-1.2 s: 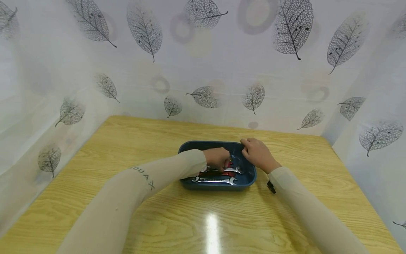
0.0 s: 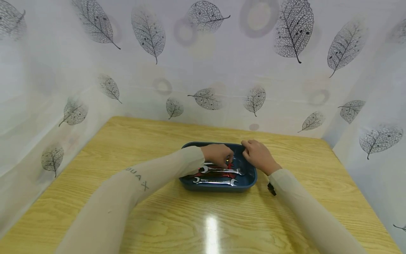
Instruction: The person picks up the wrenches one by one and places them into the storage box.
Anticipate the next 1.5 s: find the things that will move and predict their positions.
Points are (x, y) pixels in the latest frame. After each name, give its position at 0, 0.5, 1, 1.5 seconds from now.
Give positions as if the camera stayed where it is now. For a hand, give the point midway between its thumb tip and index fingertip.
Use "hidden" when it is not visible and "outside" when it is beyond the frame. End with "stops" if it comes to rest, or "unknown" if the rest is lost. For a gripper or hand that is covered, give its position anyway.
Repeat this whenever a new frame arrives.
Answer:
left hand: (229, 166) (224, 163) (218, 159) (211, 156)

